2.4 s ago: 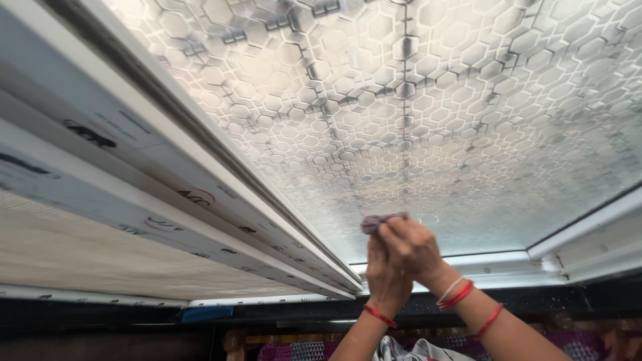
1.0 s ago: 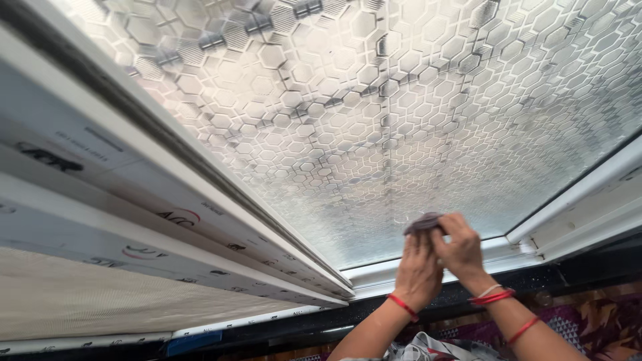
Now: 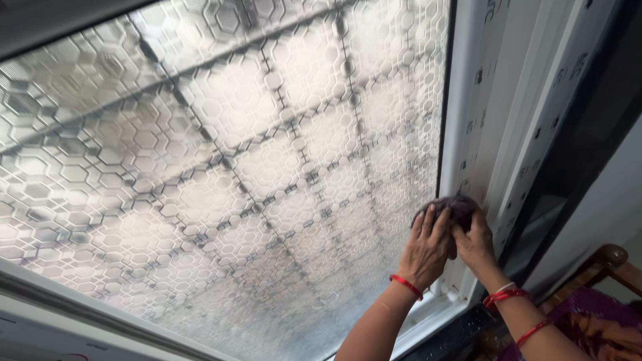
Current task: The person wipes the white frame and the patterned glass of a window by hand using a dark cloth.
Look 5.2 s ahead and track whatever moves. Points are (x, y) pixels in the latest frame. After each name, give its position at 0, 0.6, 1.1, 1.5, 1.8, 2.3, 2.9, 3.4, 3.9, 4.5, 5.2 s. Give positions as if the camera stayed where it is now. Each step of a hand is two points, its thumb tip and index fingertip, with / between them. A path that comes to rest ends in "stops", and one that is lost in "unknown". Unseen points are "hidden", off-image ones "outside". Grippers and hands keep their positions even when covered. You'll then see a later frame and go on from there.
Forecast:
dark grey cloth: (449, 212) (396, 247) (334, 311) (325, 323) (343, 319) (379, 288) outside outside outside outside outside
white-framed sliding patterned glass window panel: (286, 206) (226, 242) (144, 334) outside outside outside outside outside outside (217, 341) outside
left hand: (445, 245)/(449, 216) (389, 272)/(382, 245) (338, 327)/(318, 303) (324, 338)/(308, 316) (339, 329)/(326, 311) (374, 310)/(365, 290) outside outside outside outside outside
right hand: (451, 220)/(466, 200) (397, 246)/(412, 229) (343, 309)/(347, 295) (336, 321)/(332, 312) (351, 316)/(346, 307) (394, 300)/(391, 292) outside outside outside outside outside

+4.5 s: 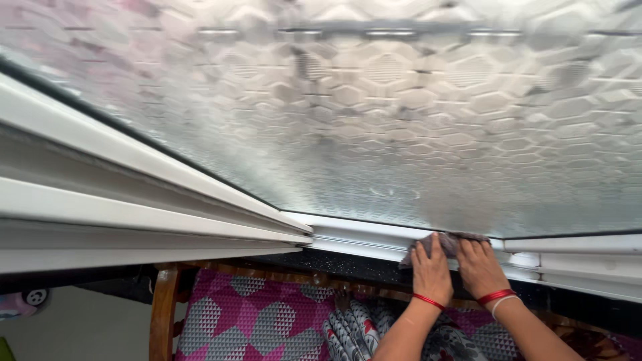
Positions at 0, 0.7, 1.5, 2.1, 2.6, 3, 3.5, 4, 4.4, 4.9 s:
dark grey cloth: (447, 244) (416, 264) (354, 233) (382, 242) (411, 254) (467, 256) (537, 282) (594, 330) outside outside
white-framed sliding patterned glass window panel: (401, 110) (423, 139) stops
left hand: (443, 267)/(436, 246) (413, 275)/(390, 255) (388, 255)/(355, 231) (411, 266)/(386, 238) (431, 273)/(407, 255) (469, 289)/(457, 263) (526, 314)/(526, 288) (592, 342)/(579, 301) outside outside
right hand: (464, 264)/(459, 244) (433, 272)/(431, 253) (364, 253)/(360, 236) (397, 263)/(395, 253) (431, 275)/(427, 264) (483, 273)/(482, 268) (587, 276)/(567, 280) outside outside outside

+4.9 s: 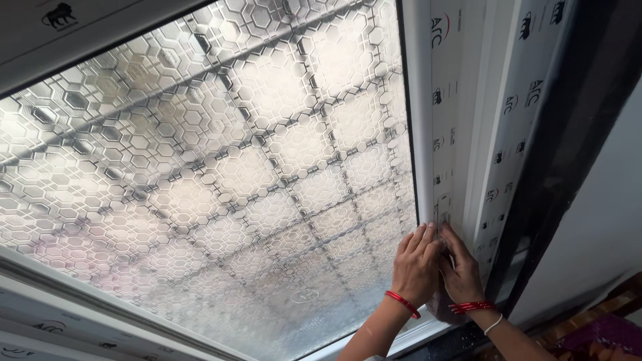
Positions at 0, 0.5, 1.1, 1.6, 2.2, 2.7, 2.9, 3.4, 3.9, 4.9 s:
dark grey cloth: (441, 266) (436, 274) (402, 296) (423, 326) (401, 272) (396, 271) (399, 271) (378, 276) (389, 277) (373, 263)
white-framed sliding patterned glass window panel: (266, 201) (257, 204) (218, 219) stops
left hand: (435, 254)/(438, 240) (428, 257)/(431, 245) (383, 262)/(384, 251) (407, 288)/(397, 253) (396, 290)/(395, 287) (400, 285)/(393, 283) (404, 297)/(396, 289) (358, 281)/(351, 272) (365, 279)/(361, 271) (378, 270)/(365, 254)
right hand: (439, 253)/(446, 225) (431, 258)/(428, 239) (407, 275)/(403, 260) (424, 291)/(412, 292) (395, 255)/(398, 253) (395, 272)/(397, 270) (399, 267)/(398, 263) (393, 277)/(395, 274) (409, 278)/(410, 272) (396, 276)/(400, 273)

